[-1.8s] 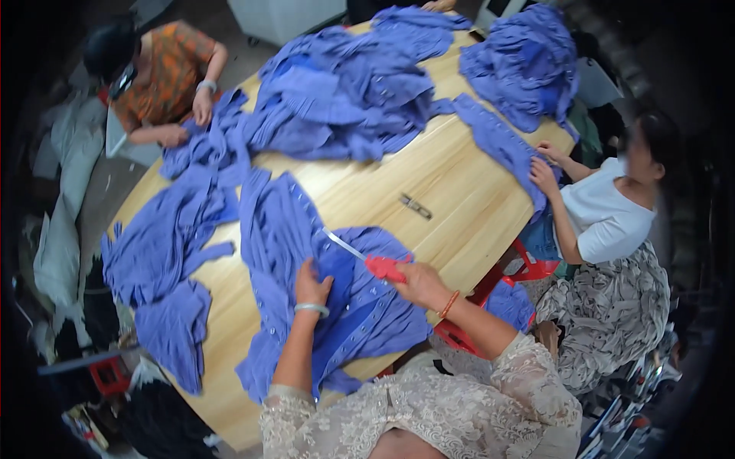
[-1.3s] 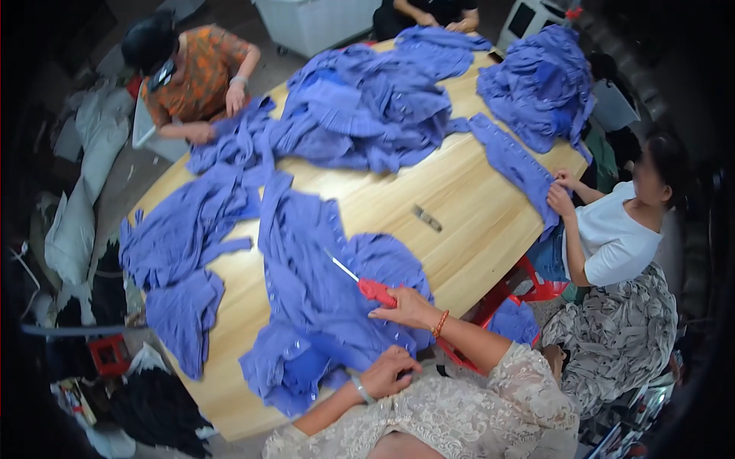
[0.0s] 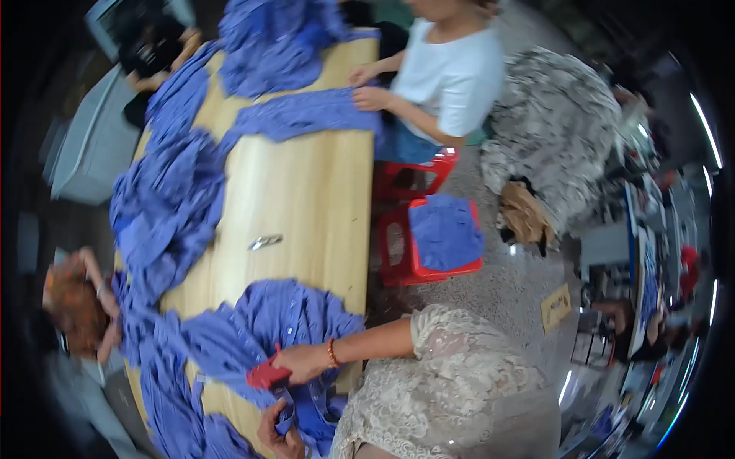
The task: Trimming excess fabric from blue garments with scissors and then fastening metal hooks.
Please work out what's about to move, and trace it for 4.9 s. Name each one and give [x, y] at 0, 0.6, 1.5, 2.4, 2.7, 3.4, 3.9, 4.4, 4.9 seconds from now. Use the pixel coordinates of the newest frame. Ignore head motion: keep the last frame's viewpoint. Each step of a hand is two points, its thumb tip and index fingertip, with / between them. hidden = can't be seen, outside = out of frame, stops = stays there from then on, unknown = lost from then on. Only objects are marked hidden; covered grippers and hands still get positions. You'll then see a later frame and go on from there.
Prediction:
red air blow gun with metal nozzle: [264, 374] [255, 312] [215, 247] [316, 361] [311, 391] [315, 369] [317, 406] [322, 339] [321, 391]
blue ribbed cardigan with metal hooks: [262, 342] [284, 366] [263, 374] [273, 350] [280, 352] stops
left hand: [285, 421]/[282, 402] [323, 458]/[311, 454] outside [324, 404]/[304, 412] [328, 403]/[308, 410] [333, 387]/[308, 394] [335, 387]/[309, 397] [341, 367]/[311, 371] [341, 368]/[313, 371]
right hand: [293, 381]/[288, 372] [271, 328]/[272, 320] [244, 272]/[239, 269] [322, 354]/[308, 357] [316, 385]/[306, 383] [321, 365]/[309, 364] [322, 398]/[311, 395] [330, 335]/[318, 332] [329, 381]/[316, 377]

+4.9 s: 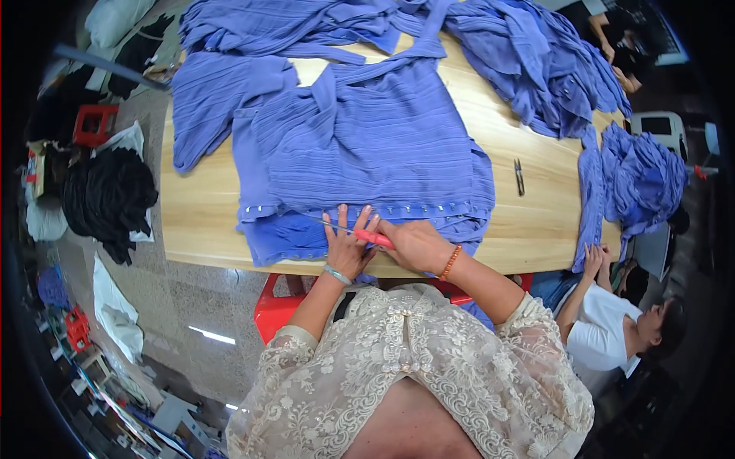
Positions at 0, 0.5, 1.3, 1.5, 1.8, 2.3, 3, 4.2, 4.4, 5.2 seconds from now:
red air blow gun with metal nozzle: [369, 236] [475, 243] [473, 247] [508, 248] [497, 250] [487, 240] [501, 245] [381, 144] [400, 71] [424, 132]
blue ribbed cardigan with metal hooks: [362, 158] [362, 158] [362, 158] [362, 158] [362, 158] [362, 158] [362, 158] [362, 158] [356, 168] [357, 181]
left hand: [378, 248]/[377, 217] [416, 255]/[424, 225] [440, 259]/[453, 229] [454, 253]/[464, 223] [450, 254]/[460, 224] [446, 254]/[457, 224] [451, 254]/[462, 222] [284, 193]/[279, 171] [281, 171]/[273, 145] [294, 158]/[285, 135]
right hand: [389, 248]/[391, 232] [482, 256]/[483, 243] [480, 260]/[480, 245] [511, 262]/[513, 252] [503, 264]/[507, 254] [490, 255]/[495, 246] [502, 260]/[507, 249] [381, 160]/[396, 158] [389, 84]/[405, 93] [420, 155]/[429, 151]

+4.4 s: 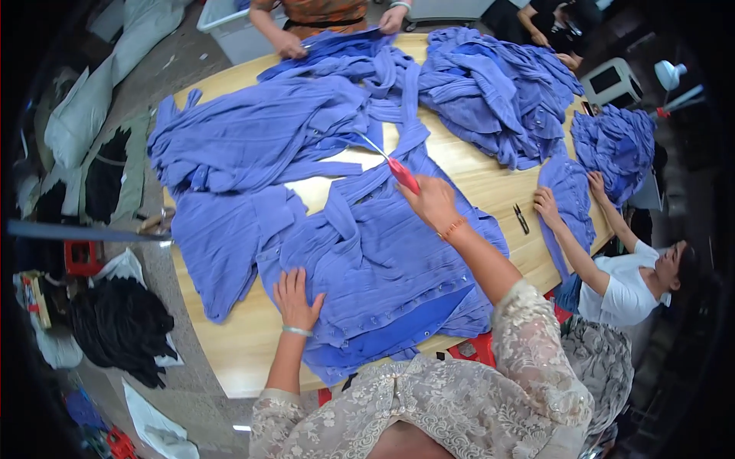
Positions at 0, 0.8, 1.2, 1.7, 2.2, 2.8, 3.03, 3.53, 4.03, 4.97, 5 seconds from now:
red air blow gun with metal nozzle: [401, 173] [435, 218] [480, 261] [502, 298] [481, 333] [430, 362] [413, 366] [404, 378] hidden hidden hidden
blue ribbed cardigan with metal hooks: [379, 264] [386, 277] [393, 278] [395, 265] [416, 276] stops
left hand: [318, 294]/[303, 274] [328, 280]/[310, 262] [406, 266]/[402, 233] [366, 260]/[363, 231] [354, 380]/[359, 371] [314, 389]/[315, 382] [284, 408]/[284, 402] [343, 387]/[338, 380] [399, 338]/[395, 331] [389, 336]/[385, 328] [383, 338]/[380, 330]
right hand: [397, 190]/[411, 192] [438, 241]/[443, 233] [480, 278]/[484, 269] [496, 310]/[503, 303] [471, 338]/[469, 337] [428, 376]/[431, 370] [415, 380]/[415, 375] [402, 386]/[403, 379] [394, 377]/[394, 371] [402, 340]/[408, 332] [404, 339]/[409, 331]

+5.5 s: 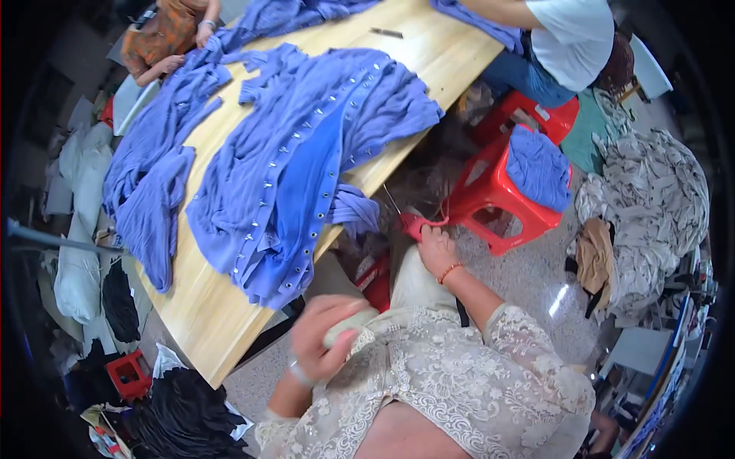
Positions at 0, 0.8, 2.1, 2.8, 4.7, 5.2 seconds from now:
red air blow gun with metal nozzle: [412, 225] [428, 248] [427, 259] hidden hidden hidden
left hand: [357, 337]/[356, 313] outside outside [263, 371]/[285, 382] [249, 289]/[239, 261] [243, 302]/[223, 288]
right hand: [422, 241]/[426, 232] [439, 265]/[449, 261] [432, 276]/[442, 270] [412, 244]/[414, 236] [446, 190]/[444, 190] [359, 145]/[331, 123]

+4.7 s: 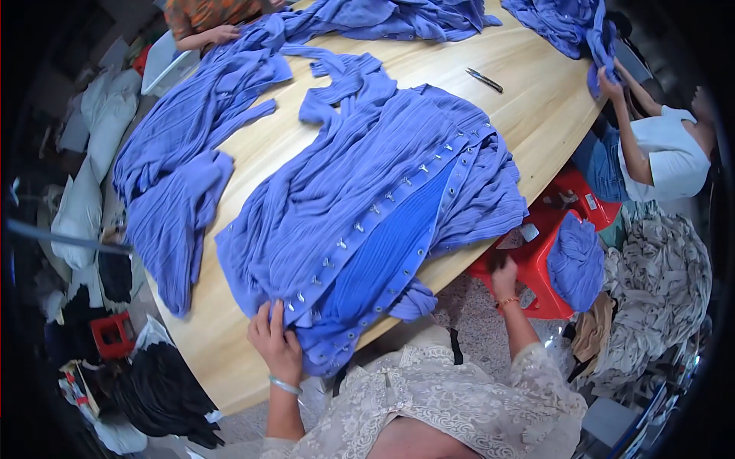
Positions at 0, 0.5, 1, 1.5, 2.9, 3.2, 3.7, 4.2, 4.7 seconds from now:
blue ribbed cardigan with metal hooks: [362, 207] [362, 207] [337, 235] [352, 230] [355, 234] [352, 238] [333, 247] [324, 250] [330, 248]
left hand: [285, 332]/[279, 303] [280, 349]/[262, 338] [337, 356]/[317, 343] [331, 360]/[315, 346] [264, 364]/[262, 360] [267, 335]/[260, 322] [286, 357]/[273, 343] [276, 356]/[267, 345] [250, 331]/[256, 332]
right hand: [493, 255]/[489, 253] [447, 225]/[429, 199] [475, 229]/[476, 227] [467, 230]/[457, 218] [505, 190]/[511, 189] [487, 144]/[496, 144] [281, 334]/[274, 329] [287, 353]/[285, 345] [288, 354]/[286, 347]

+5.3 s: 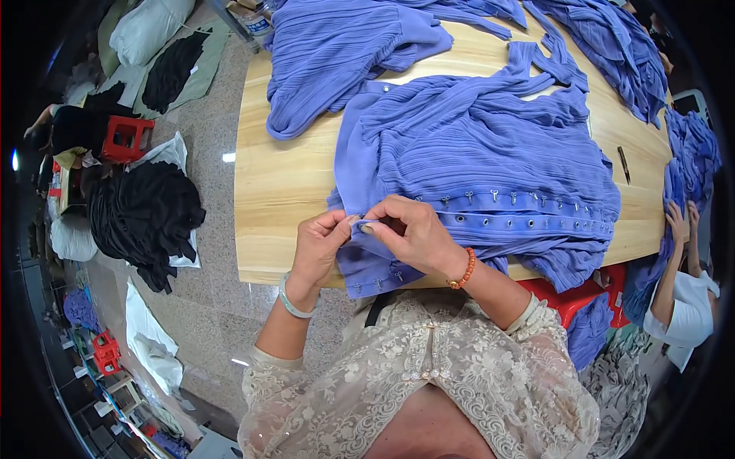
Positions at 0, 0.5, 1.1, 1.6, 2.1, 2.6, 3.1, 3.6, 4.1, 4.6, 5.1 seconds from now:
left hand: [355, 220]/[360, 220] [357, 224]/[361, 229] [343, 213]/[350, 217] [374, 215]/[377, 208] [370, 223]/[374, 221] [358, 217]/[367, 207] [356, 220]/[360, 212] [354, 218]/[356, 211] [356, 217]/[351, 217] stops
right hand: [372, 227]/[374, 222] [370, 223]/[377, 224] [385, 235]/[389, 228] [394, 238]/[394, 231] [385, 224]/[390, 219] [404, 238]/[407, 232] [400, 213]/[400, 208] [397, 207]/[403, 204] [395, 210]/[398, 205] [401, 223]/[400, 217] [395, 210]/[402, 204]

